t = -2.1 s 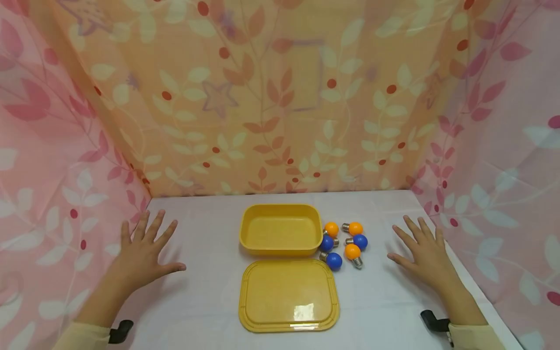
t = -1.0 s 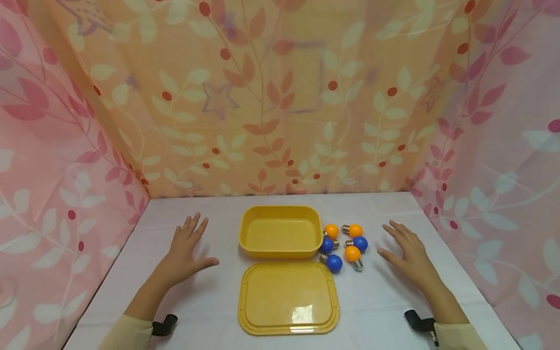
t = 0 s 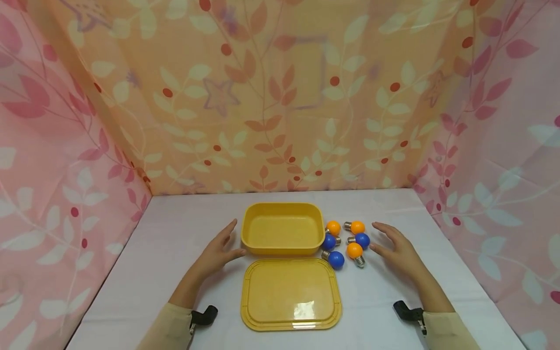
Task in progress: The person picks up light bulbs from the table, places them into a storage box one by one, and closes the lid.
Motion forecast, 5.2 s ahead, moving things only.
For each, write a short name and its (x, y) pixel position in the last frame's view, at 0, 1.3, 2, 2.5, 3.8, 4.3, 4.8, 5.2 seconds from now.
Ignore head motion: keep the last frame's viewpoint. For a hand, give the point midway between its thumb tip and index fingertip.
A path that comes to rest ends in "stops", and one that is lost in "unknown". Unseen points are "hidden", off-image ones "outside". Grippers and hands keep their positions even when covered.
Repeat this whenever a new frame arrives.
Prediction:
blue light bulb: (361, 240) (361, 241) (369, 240) (369, 236) (327, 207) (302, 202) (279, 212) (267, 224)
right hand: (371, 236) (363, 243) (373, 240) (374, 238) (329, 208) (302, 203) (279, 210) (267, 222)

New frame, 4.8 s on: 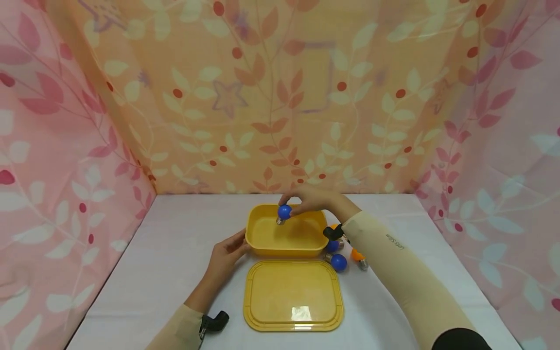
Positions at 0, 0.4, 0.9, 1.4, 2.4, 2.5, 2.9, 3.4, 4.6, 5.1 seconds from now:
blue light bulb: (283, 213) (271, 225) (265, 236) stops
orange light bulb: (358, 231) (358, 231) (358, 231) (358, 231) (358, 231) (358, 231) (358, 231) (358, 231) (360, 230) (369, 220)
right hand: (284, 211) (271, 223) (263, 234) (257, 232) (322, 218) (330, 218) (353, 219) (361, 227) (362, 231) (371, 220)

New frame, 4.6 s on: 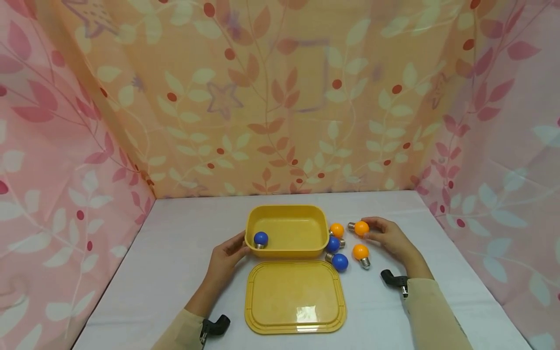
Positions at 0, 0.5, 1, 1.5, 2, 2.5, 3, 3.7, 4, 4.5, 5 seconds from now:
orange light bulb: (360, 228) (369, 218) (365, 213) (351, 215) (325, 205) (299, 200) (281, 204) (270, 213) (264, 214) (260, 220) (259, 223)
right hand: (362, 229) (372, 218) (367, 213) (354, 215) (328, 204) (300, 200) (280, 202) (269, 211) (264, 213) (258, 220) (257, 220)

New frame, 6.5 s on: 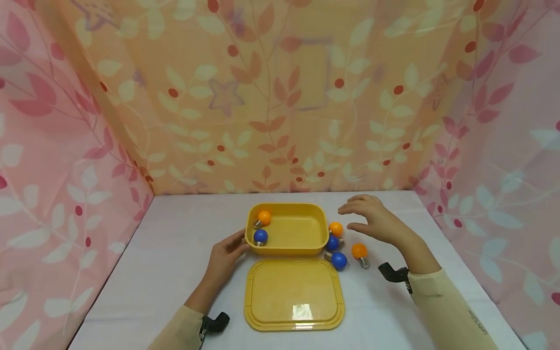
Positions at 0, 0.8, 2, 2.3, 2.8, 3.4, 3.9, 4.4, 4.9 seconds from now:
orange light bulb: (360, 253) (360, 251) (361, 247) (355, 237) (338, 220) (311, 206) (296, 209) (290, 212) (282, 216)
right hand: (343, 222) (360, 248) (361, 247) (356, 238) (339, 221) (310, 208) (296, 210) (289, 214) (281, 217)

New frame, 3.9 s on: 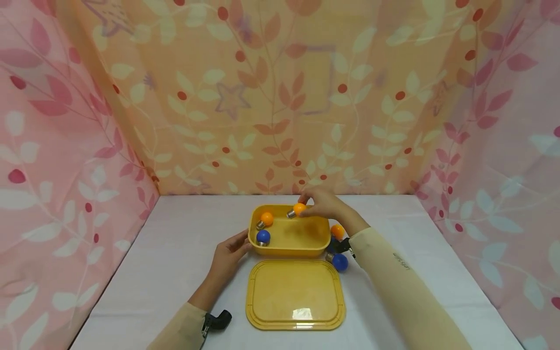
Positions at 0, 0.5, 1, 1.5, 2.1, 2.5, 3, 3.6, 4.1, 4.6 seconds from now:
orange light bulb: (298, 210) (292, 213) (285, 217) stops
right hand: (298, 211) (291, 215) (283, 218) (283, 216) (307, 213) (328, 226) (339, 226) (338, 230) (339, 230) (343, 225)

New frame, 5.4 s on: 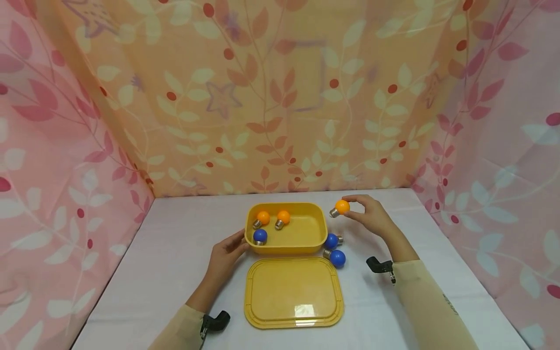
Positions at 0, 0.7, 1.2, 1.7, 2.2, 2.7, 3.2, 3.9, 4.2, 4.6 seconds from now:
orange light bulb: (341, 207) (320, 194) (305, 200) (301, 212) (301, 213) (300, 217) stops
right hand: (342, 207) (320, 192) (305, 199) (300, 209) (300, 213) (299, 215) (301, 215) (309, 211) (323, 215) (334, 222)

